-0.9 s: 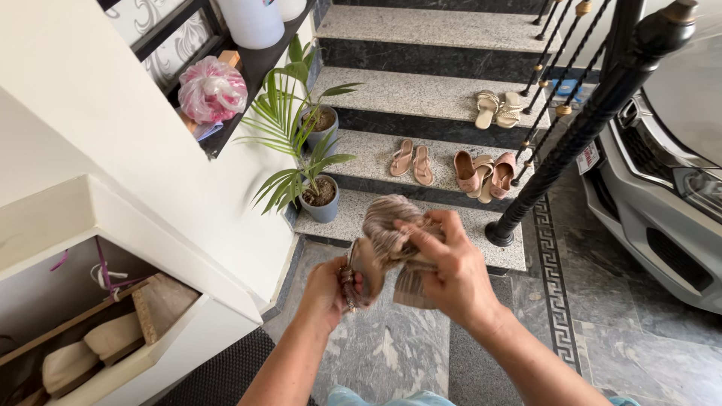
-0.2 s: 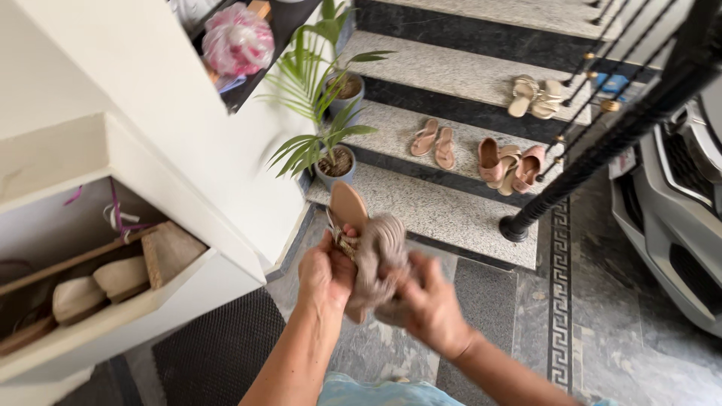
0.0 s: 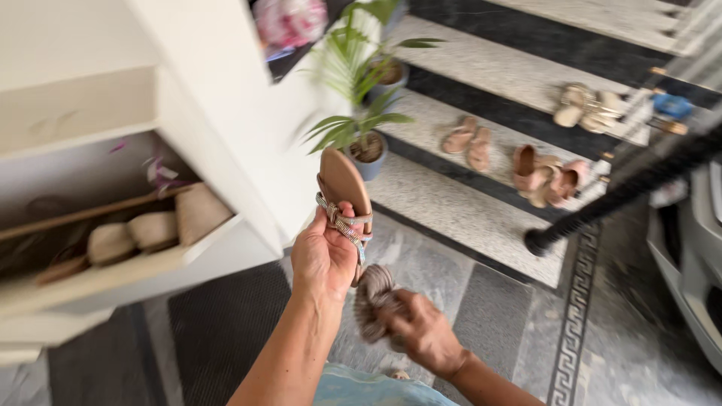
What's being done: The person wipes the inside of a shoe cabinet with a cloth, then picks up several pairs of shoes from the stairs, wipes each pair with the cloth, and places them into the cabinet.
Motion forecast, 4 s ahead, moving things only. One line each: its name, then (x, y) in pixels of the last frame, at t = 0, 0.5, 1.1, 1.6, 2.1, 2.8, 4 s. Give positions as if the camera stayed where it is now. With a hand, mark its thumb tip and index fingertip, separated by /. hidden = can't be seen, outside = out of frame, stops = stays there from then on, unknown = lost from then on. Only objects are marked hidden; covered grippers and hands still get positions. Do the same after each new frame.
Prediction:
tan sandal with sparkly straps: (345, 214) (240, 237) outside outside (62, 281) (120, 270) (74, 261)
left hand: (318, 209)/(334, 198) (203, 251)/(225, 247) outside outside (78, 250)/(84, 258) (131, 239)/(128, 250) (43, 271)/(44, 244)
right hand: (390, 331)/(380, 306) (328, 329)/(300, 305) (263, 224)/(231, 193) (180, 177)/(148, 144) (166, 160)/(129, 133) (159, 170)/(123, 142) (42, 191)/outside

